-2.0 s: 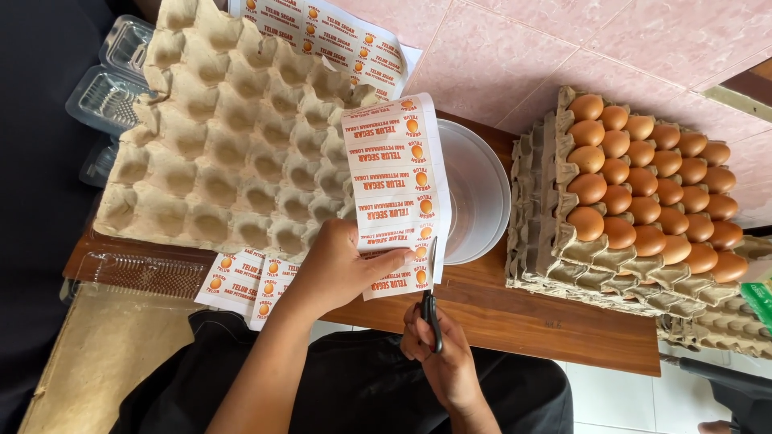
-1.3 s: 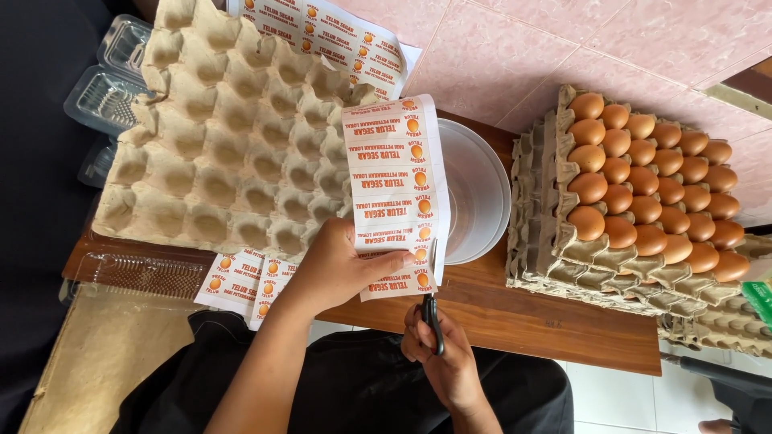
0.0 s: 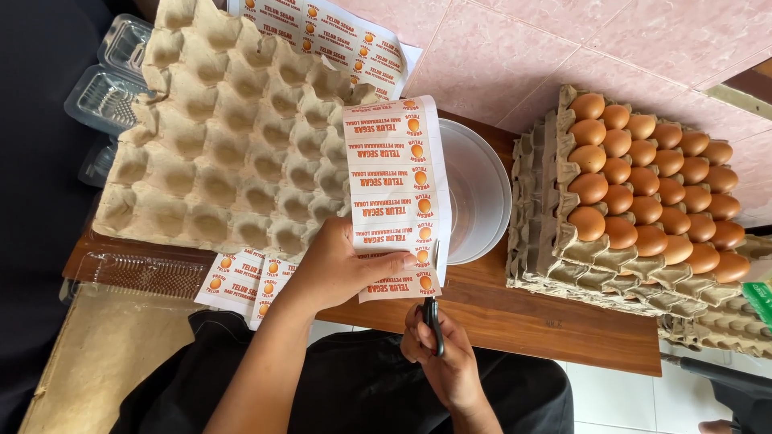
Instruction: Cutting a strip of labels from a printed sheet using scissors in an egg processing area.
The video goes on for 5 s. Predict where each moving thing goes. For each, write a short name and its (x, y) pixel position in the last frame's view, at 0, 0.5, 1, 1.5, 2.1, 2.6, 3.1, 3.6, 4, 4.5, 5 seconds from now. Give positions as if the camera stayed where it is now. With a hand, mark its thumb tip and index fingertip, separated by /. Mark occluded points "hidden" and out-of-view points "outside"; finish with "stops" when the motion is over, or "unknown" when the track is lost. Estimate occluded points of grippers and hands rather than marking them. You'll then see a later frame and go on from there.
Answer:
printed egg label strip: (396, 193) (396, 192) (397, 193) (397, 193) (396, 192) (397, 193) (392, 194) (394, 192) (378, 175) (381, 173) (386, 176)
black-handled scissors: (432, 299) (430, 301) (431, 302) (430, 302) (432, 302) (432, 303) (425, 300) (426, 297) (425, 279) (429, 300) (427, 295)
left hand: (413, 265)/(417, 233) (411, 265)/(415, 233) (410, 264)/(416, 235) (412, 265)/(417, 232) (413, 262)/(416, 234) (415, 269)/(416, 236) (407, 240)/(409, 217) (412, 254)/(412, 227) (403, 234)/(404, 212) (403, 230)/(403, 207) (405, 236)/(406, 215)
right hand: (419, 326)/(414, 331) (418, 327)/(415, 333) (417, 325)/(415, 332) (417, 325)/(413, 332) (418, 325)/(414, 333) (416, 323)/(414, 333) (412, 323)/(414, 336) (413, 320)/(418, 332) (416, 306)/(416, 311) (419, 327)/(422, 336) (421, 323)/(425, 335)

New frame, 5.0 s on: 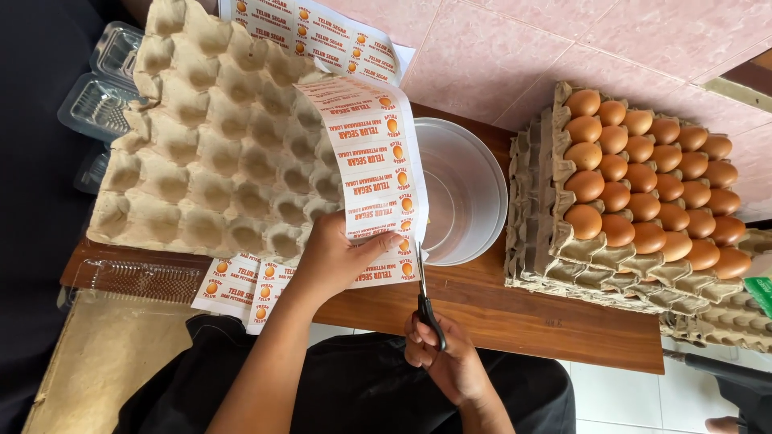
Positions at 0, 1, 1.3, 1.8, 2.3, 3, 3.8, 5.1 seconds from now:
printed egg label strip: (379, 178) (388, 189) stops
left hand: (399, 238)/(400, 216) (406, 255)/(406, 230) (408, 264)/(410, 235) (413, 263)/(413, 237) (410, 263)/(413, 234) (412, 266)/(416, 236) (413, 266)/(416, 234) (411, 254)/(416, 230)
right hand: (417, 325)/(422, 337) (410, 312)/(411, 324) (414, 315)/(416, 328) (417, 309)/(411, 319) (418, 310)/(411, 319) (419, 310)/(419, 323) (420, 311)/(421, 323) (422, 309)/(431, 324)

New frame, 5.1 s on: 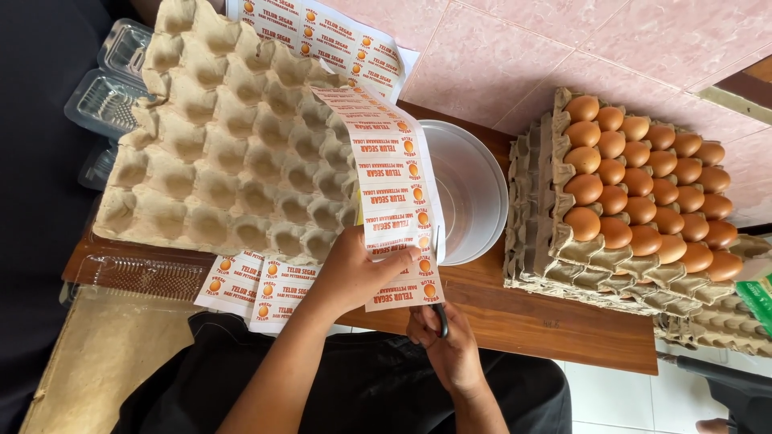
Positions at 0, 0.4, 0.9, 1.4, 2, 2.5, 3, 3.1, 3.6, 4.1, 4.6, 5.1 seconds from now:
printed egg label strip: (396, 192) (396, 193) (395, 194) (396, 193) (396, 193) (396, 193) (381, 201) (381, 200) (394, 204) (396, 201) (400, 196) (404, 199)
right hand: (425, 307)/(433, 322) (424, 308)/(432, 324) (423, 310)/(431, 328) (423, 311)/(428, 326) (423, 312)/(431, 328) (424, 312)/(432, 328) (417, 320)/(414, 327) (416, 319)/(416, 329) (421, 330)/(433, 339) (420, 330)/(437, 339) (432, 323)/(439, 336) (424, 336)/(429, 339)

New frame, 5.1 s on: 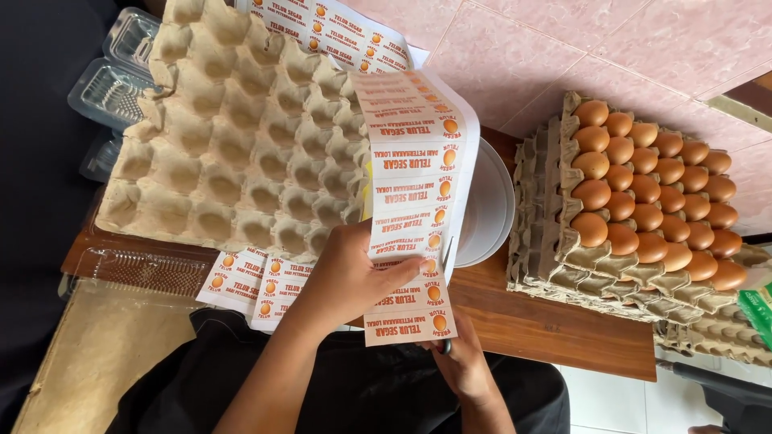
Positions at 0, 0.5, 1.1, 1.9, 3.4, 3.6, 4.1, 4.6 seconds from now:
printed egg label strip: (414, 200) (410, 192) (394, 193) (406, 193) stops
black-handled scissors: (446, 297) (449, 290) (439, 280) (449, 283) stops
left hand: (423, 263)/(426, 238) (426, 261)/(424, 229) (413, 251)/(415, 228) (425, 254)/(424, 227) stops
right hand: (429, 339)/(433, 342) (436, 318)/(409, 283) (425, 310)/(408, 303) (439, 315)/(405, 278) (436, 319)/(411, 291) (437, 317)/(411, 293) (433, 319)/(412, 302) (434, 316)/(412, 295)

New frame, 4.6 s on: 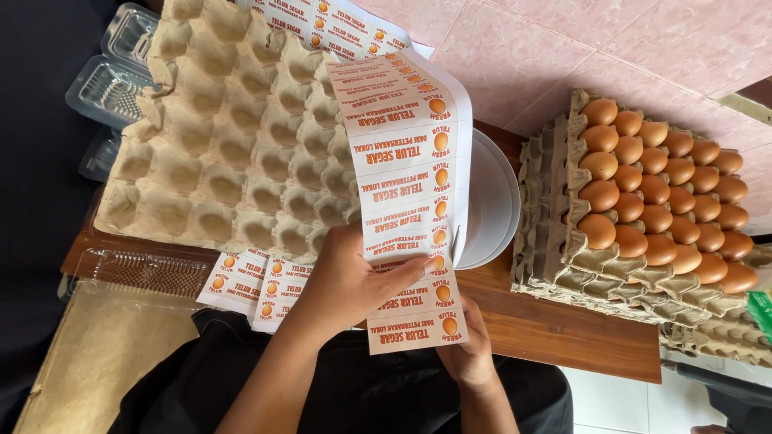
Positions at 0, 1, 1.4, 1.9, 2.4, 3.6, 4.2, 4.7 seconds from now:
printed egg label strip: (409, 200) (409, 204) (411, 204) (411, 203) (410, 203) (412, 199) (404, 207) (402, 220)
black-handled scissors: (455, 283) (453, 283) (454, 282) (455, 283) (455, 283) (452, 281) (440, 283) (434, 296)
left hand: (429, 262)/(427, 231) (428, 263)/(426, 226) (429, 263)/(429, 227) (430, 265)/(428, 230) (430, 265)/(430, 233) (427, 262)/(427, 235) (416, 258)/(415, 222) (415, 240)/(405, 261)
right hand: (438, 319)/(416, 298) (435, 319)/(415, 300) (438, 320)/(417, 298) (438, 318)/(415, 300) (435, 319)/(415, 307) (435, 315)/(420, 307) (429, 310)/(416, 301) (423, 320)/(417, 322)

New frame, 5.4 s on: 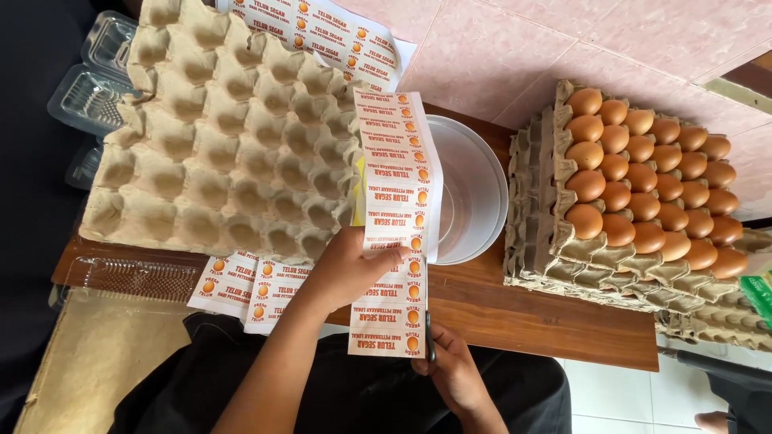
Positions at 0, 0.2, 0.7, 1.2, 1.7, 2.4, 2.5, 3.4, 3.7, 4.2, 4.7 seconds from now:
printed egg label strip: (397, 223) (398, 226) (406, 227) (406, 230) stops
black-handled scissors: (428, 313) (430, 314) (436, 307) (440, 293) (440, 288) (445, 284) stops
left hand: (408, 249)/(413, 237) (408, 251)/(413, 235) (414, 254)/(413, 242) (417, 259)/(415, 246) (416, 265)/(420, 243) (419, 264)/(410, 251) (417, 265)/(408, 252) (420, 266)/(419, 255) (419, 266)/(416, 257) (418, 265)/(420, 245) (419, 265)/(422, 245)
right hand: (417, 340)/(407, 342) (416, 342)/(411, 345) (420, 337)/(408, 331) (425, 322)/(397, 304) (420, 326)/(398, 312) (423, 326)/(403, 307) (423, 326)/(403, 309) (427, 330)/(407, 316) (429, 324)/(406, 314) (428, 325)/(410, 324) (430, 322)/(409, 322)

